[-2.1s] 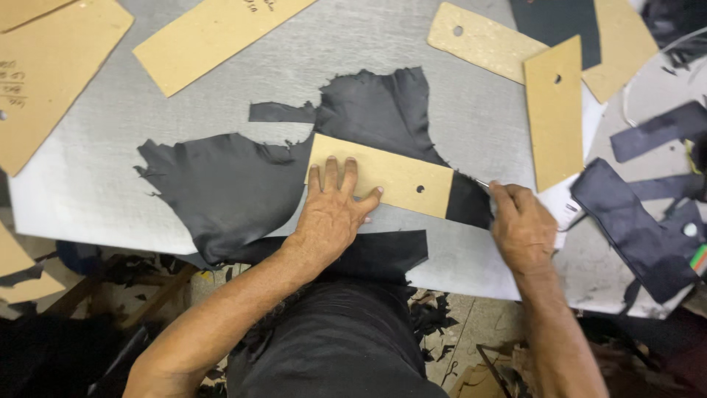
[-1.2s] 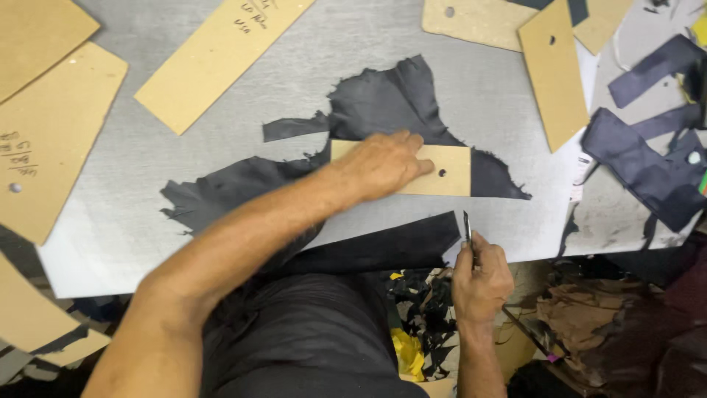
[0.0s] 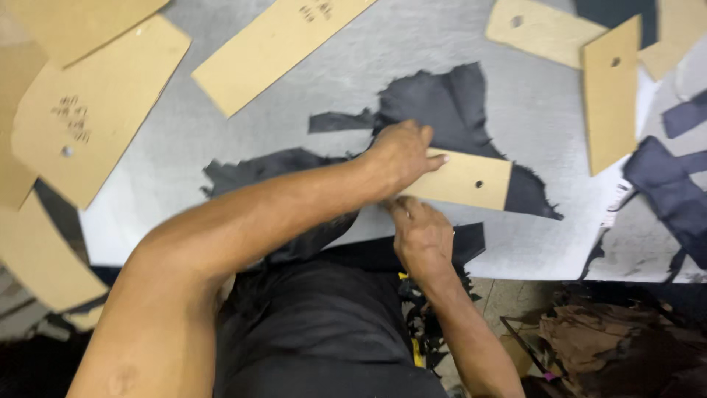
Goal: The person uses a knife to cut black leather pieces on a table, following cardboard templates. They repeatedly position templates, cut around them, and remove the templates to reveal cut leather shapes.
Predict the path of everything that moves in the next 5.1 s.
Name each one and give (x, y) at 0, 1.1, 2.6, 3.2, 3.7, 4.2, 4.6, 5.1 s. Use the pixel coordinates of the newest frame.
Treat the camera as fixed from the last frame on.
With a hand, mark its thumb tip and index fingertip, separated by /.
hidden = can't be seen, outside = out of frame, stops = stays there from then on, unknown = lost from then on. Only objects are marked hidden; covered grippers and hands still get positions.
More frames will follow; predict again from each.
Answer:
metal cutting knife: (398, 203) (537, 197) (543, 95) (542, 113) (535, 116) (526, 115) (557, 116) (495, 288)
rectangular cardboard template with writing: (444, 177) outside stops
broad ragged black leather offcut: (436, 106) (436, 106) (436, 106) (436, 106) (436, 106) (436, 106) (458, 105) (482, 113)
short black leather strip: (339, 122) (339, 122) (339, 122) (350, 117) (358, 113) (344, 110) (339, 117) (339, 117)
left hand: (391, 183)/(442, 160) (432, 12)/outside (500, 181)/(524, 122) (378, 109)/(361, 60) (363, 116)/(347, 105) (338, 110)/(327, 106) (401, 95)/(387, 88) (476, 77)/(458, 64)
right hand: (402, 218)/(391, 202) (527, 190)/(536, 189) (528, 95)/(532, 102) (541, 109)/(545, 113) (536, 115)/(542, 117) (533, 109)/(541, 115) (546, 112)/(552, 116) (499, 293)/(497, 291)

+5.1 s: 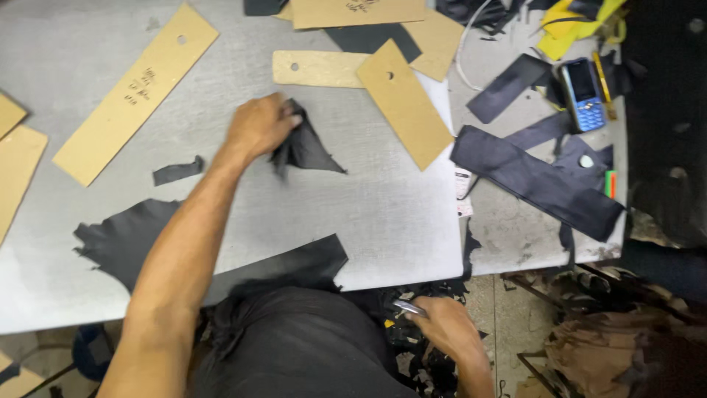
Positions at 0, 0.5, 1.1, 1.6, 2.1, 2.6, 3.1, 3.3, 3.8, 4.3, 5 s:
metal cutting knife: (410, 307) (351, 241) (235, 197) (387, 186) (383, 185) (414, 136) (423, 4) (416, 121) (338, 220) (415, 214) (384, 211)
plain cardboard template with slanted end: (405, 104) (405, 104) (405, 104) (405, 104) (405, 104) (405, 104) (405, 104) (399, 101) (316, 193) (302, 187) (303, 188)
large black leather hide: (215, 282) (215, 282) (182, 236) (296, 200) (295, 201) (280, 192) (261, 198) stops
left hand: (303, 118)/(287, 111) (112, 175)/(98, 160) (126, 226)/(120, 231) (264, 153)/(261, 143) (325, 203)/(308, 157) (368, 244)/(373, 196) (255, 202)/(248, 174) (241, 201)/(240, 176) (222, 192)/(224, 171) (300, 205)/(295, 177) (320, 217)/(308, 176)
right hand: (411, 312)/(415, 311) (343, 243)/(345, 231) (233, 210)/(247, 207) (382, 195)/(388, 202) (373, 189)/(388, 195) (404, 141)/(413, 133) (417, 24)/outside (406, 133)/(430, 98) (344, 228)/(341, 196) (393, 213)/(405, 201) (379, 210)/(385, 207)

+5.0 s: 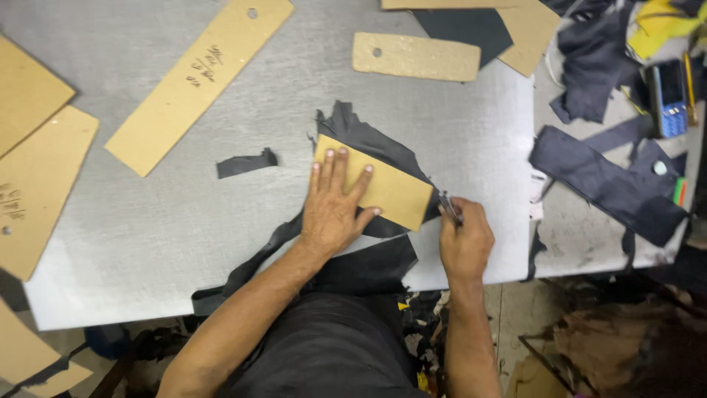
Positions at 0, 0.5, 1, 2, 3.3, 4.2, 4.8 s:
metal cutting knife: (451, 209) (346, 190) (347, 199) (348, 194) (395, 259) (346, 142) (359, 134)
large black leather hide: (370, 227) (338, 213) (347, 215) (329, 208) (349, 265) stops
left hand: (381, 212)/(369, 168) (332, 139)/(313, 121) (341, 140)/(330, 121) (308, 161)/(297, 170) (386, 204)/(361, 157) (406, 208)/(382, 168) (403, 207)/(370, 157)
right hand: (446, 207)/(452, 204) (361, 175)/(352, 162) (356, 179)/(350, 167) (352, 176)/(351, 163) (402, 248)/(408, 227) (349, 165)/(331, 161) (378, 142)/(361, 127)

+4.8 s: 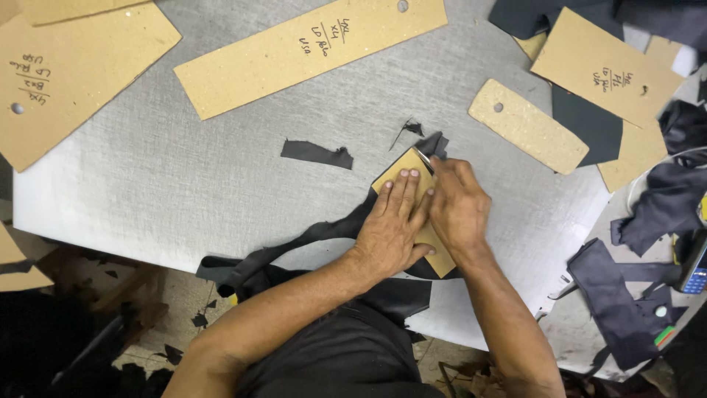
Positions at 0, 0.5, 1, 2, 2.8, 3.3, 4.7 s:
metal cutting knife: (429, 165) (484, 269) (465, 261) (393, 225) (451, 294) (452, 269) (344, 139)
plain cardboard template with slanted end: (422, 212) (414, 206) (413, 203) (425, 216) (409, 215) (551, 131) (603, 84)
large black leather hide: (348, 290) (348, 290) (348, 290) (348, 290) (348, 290) (348, 290) (252, 275)
rectangular black leather panel: hidden hidden hidden hidden hidden (570, 107) (633, 62)
small pointed black leather scrap: hidden (475, 272) (475, 272) (475, 272) (475, 272) (457, 257) hidden
left hand: (434, 250)/(425, 189) (424, 246)/(420, 186) (411, 252)/(464, 234) (419, 200)/(442, 229) (404, 204)/(447, 206) (560, 126)/(585, 123) (143, 135)/(146, 136)
right hand: (443, 182)/(435, 160) (494, 284)/(493, 268) (454, 267)/(465, 256) (394, 235)/(397, 222) (448, 304)/(456, 293) (444, 255)/(450, 262) (341, 142)/(364, 123)

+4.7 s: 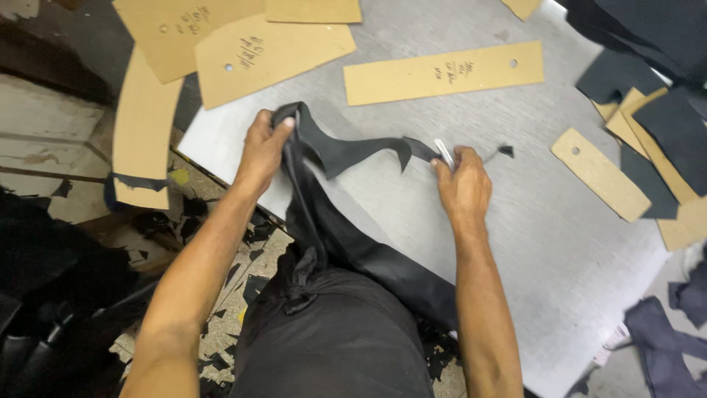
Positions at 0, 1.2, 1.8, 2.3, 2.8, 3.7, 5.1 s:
metal cutting knife: (445, 155) outside (479, 332) (516, 355) (630, 217) (650, 292) (650, 292)
large black leather hide: (342, 243) (337, 209) (348, 248) (364, 253) (452, 188) (446, 192) (404, 225)
short black leather strip: (421, 149) (421, 149) outside hidden hidden hidden hidden
left hand: (298, 114)/(295, 117) (294, 71)/(291, 58) (316, 28)/(310, 29) (290, 161)/(275, 158) (371, 38)/(355, 38) (348, 148)/(339, 125) (291, 277)/(283, 274)
right hand: (436, 161)/(457, 150) outside (457, 324)/(480, 341) (491, 345)/(493, 360) (600, 221)/(622, 225) (440, 295)/(441, 303) (507, 228)/(548, 207)

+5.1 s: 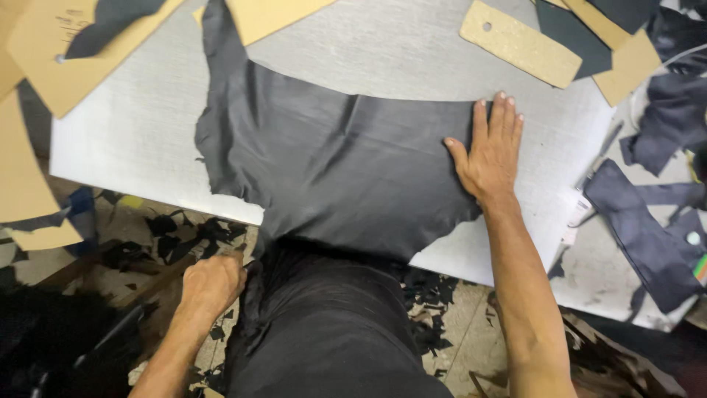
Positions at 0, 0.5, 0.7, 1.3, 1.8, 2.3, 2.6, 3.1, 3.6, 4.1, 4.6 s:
large black leather hide: (348, 171) (364, 169) (351, 165) (345, 163) (328, 159) (394, 93) (383, 96) (381, 109) (375, 108) (390, 101) (389, 112)
left hand: (246, 263)/(238, 263) (244, 69)/(220, 69) (226, 61)/(205, 63) (207, 68)/(201, 57) (204, 101)/(200, 89) (400, 49)/outside (278, 132)/(251, 104) (265, 154)/(249, 155) (416, 172)/(409, 113) (419, 127)/(434, 73) (418, 96)/(432, 48)
right hand: (449, 138)/(484, 101) (480, 123)/(503, 121) (484, 124)/(498, 125) (499, 132)/(517, 124) (470, 145)/(488, 125) (464, 212)/(464, 212) (461, 208)/(468, 225) (464, 229)/(470, 241) (465, 246)/(465, 260) (388, 198)/(406, 169) (434, 86)/(460, 50)

